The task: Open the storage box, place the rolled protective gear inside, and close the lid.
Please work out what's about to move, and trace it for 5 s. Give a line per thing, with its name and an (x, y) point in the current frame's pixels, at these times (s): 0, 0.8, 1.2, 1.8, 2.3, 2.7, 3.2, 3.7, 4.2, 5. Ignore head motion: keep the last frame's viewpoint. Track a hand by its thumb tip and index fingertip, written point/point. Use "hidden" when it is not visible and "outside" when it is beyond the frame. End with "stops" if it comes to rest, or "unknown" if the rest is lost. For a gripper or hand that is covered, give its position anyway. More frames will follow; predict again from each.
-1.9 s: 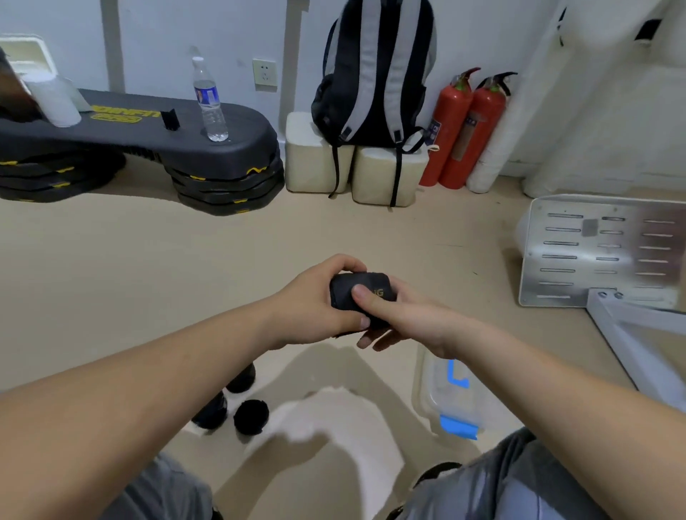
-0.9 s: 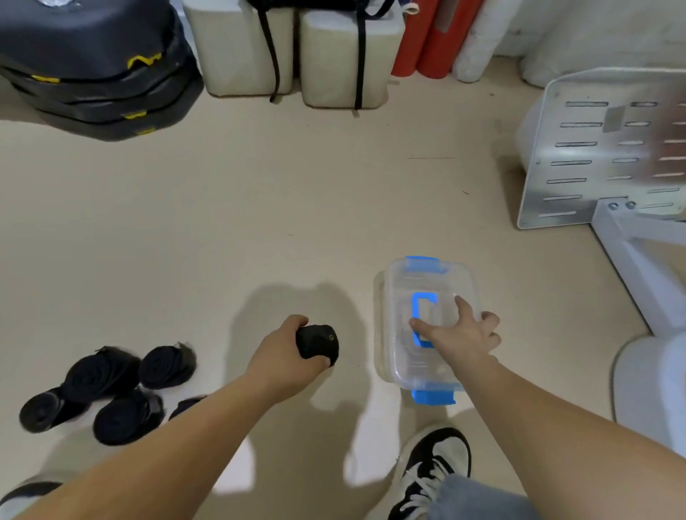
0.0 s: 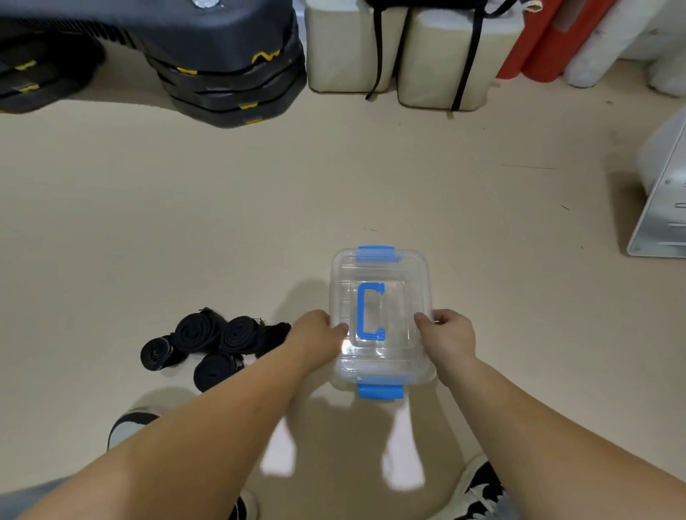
rolled black wrap: (274, 338) (274, 338) (274, 338) (274, 338) (274, 338) (274, 338) (260, 353) (268, 339) (279, 339) (317, 278)
rolled black wrap: (242, 335) (242, 335) (242, 335) (242, 335) (242, 335) (242, 335) (242, 335) (244, 328) (244, 325) (262, 306)
rolled black wrap: (217, 371) (217, 371) (217, 371) (217, 371) (217, 371) (217, 371) (230, 372) hidden hidden (267, 345)
rolled black wrap: (271, 388) (271, 388) (271, 388) (271, 388) (271, 388) (271, 388) (271, 388) (259, 374) (265, 383) (303, 316)
clear storage box with blue latches: (381, 323) (389, 317) (388, 314) (374, 322) (360, 322) (374, 322) stops
clear lid with blue handle: (381, 314) (394, 308) (396, 307) (395, 304) (467, 324) (464, 339) (458, 337) stops
left hand: (343, 324)/(333, 332) (341, 310)/(360, 322) (332, 295)/(356, 318) (327, 295)/(357, 326) (323, 340)/(314, 315) (336, 343)/(330, 316) (205, 391)/(214, 367) (223, 371)/(252, 317) (226, 367)/(256, 316) (258, 349)/(268, 304)
right hand: (418, 316)/(420, 323) (362, 311)/(375, 312) (374, 308)/(385, 311) (399, 286)/(398, 318) (476, 313)/(480, 322) (444, 313)/(452, 292) (252, 379)/(254, 334) (249, 390)/(257, 336) (264, 399)/(258, 344) (294, 335)/(302, 288)

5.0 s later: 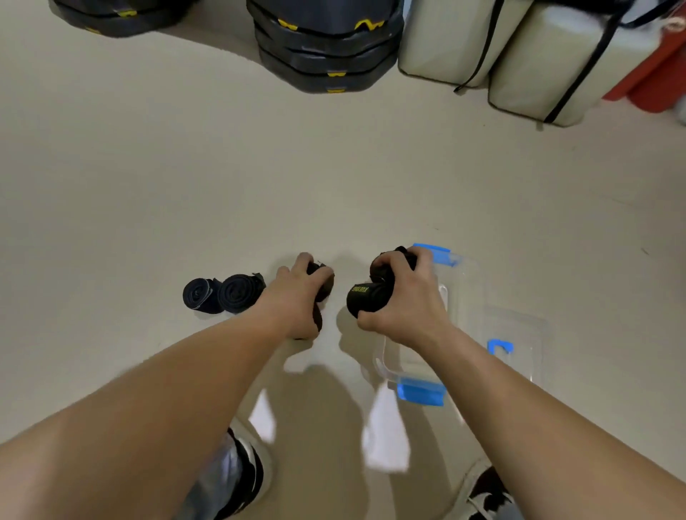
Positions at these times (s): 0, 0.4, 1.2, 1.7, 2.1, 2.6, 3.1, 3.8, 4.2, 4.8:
rolled black wrap: (392, 265) (468, 288) (462, 291) (453, 287) stops
small rolled black wrap: (202, 295) (202, 295) (202, 295) (202, 295) (202, 295) (202, 295) (190, 291) (367, 302) (419, 349) (405, 348)
large rolled black wrap: (241, 292) (241, 292) (241, 292) (241, 292) (241, 292) (246, 292) (250, 293) (407, 271) (475, 355) (445, 351)
rolled black wrap: (320, 279) (436, 261) (421, 276) stops
rolled black wrap: (315, 318) (407, 314) (416, 317) (420, 319) (422, 312) (417, 308) stops
rolled black wrap: (368, 299) (444, 317) (438, 331) (446, 326) (448, 319) stops
left hand: (311, 321)/(328, 278) (431, 302)/(441, 239) (425, 320)/(436, 267) (400, 321)/(414, 299) (382, 331)/(400, 322) (288, 298)/(278, 254) (256, 321)/(243, 275) (411, 292)/(398, 274) (428, 346)/(443, 326) (409, 334)/(417, 325)
right hand: (359, 316)/(374, 271) (433, 337)/(446, 289) (431, 329)/(454, 278) (420, 350)/(423, 355) (422, 351)/(426, 351) (346, 287)/(344, 293) (317, 294)/(314, 302) (391, 302)/(397, 248) (452, 363)/(461, 328) (427, 356)/(442, 326)

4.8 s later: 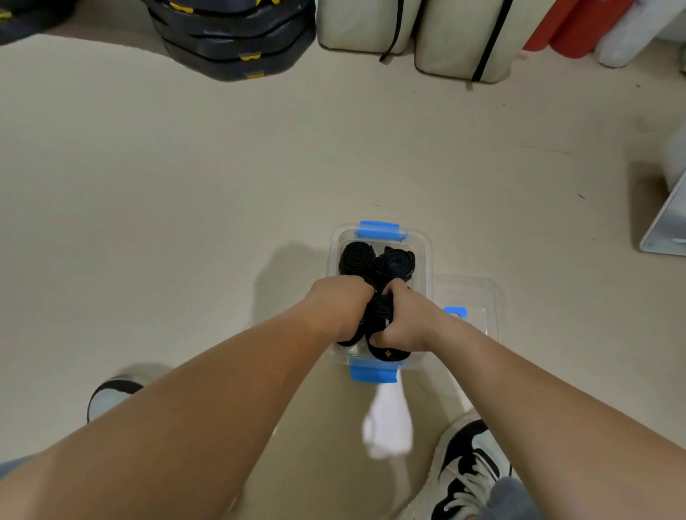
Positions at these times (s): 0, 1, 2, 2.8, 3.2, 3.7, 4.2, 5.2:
large rolled black wrap: (385, 330) (381, 330) hidden hidden (400, 343) hidden hidden hidden
clear storage box with blue latches: (378, 300) (378, 300) (378, 300) (378, 300) (378, 300) (378, 300) (362, 333) (350, 338)
clear lid with blue handle: (466, 316) (466, 316) (467, 332) (458, 312) (499, 233) (375, 291) (365, 327) (350, 333)
left hand: (354, 319)/(361, 307) (375, 323)/(371, 316) (418, 327)/(404, 334) (427, 342)/(406, 327) (405, 269)/(401, 279) (336, 312)/(322, 302) (314, 323)/(302, 322) (297, 330)/(278, 337)
right hand: (373, 337)/(385, 304) (371, 355)/(383, 330) (475, 348)/(499, 351) (489, 316)/(502, 329) (548, 260)/(549, 261) (432, 293)/(423, 293) (401, 367)/(387, 394) (391, 295)/(412, 300)

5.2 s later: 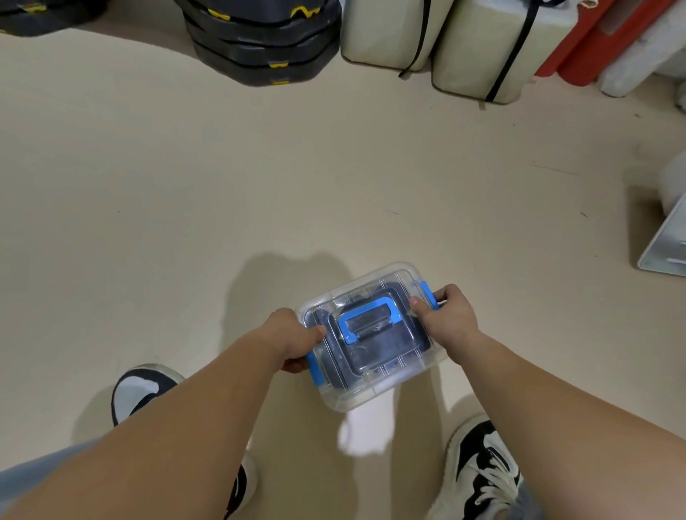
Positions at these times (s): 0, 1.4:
clear storage box with blue latches: (371, 338) (499, 210)
clear lid with blue handle: (374, 332) (506, 199)
left hand: (322, 328)/(302, 334) (455, 224)/(454, 218)
right hand: (412, 298)/(432, 304) (479, 228)/(472, 230)

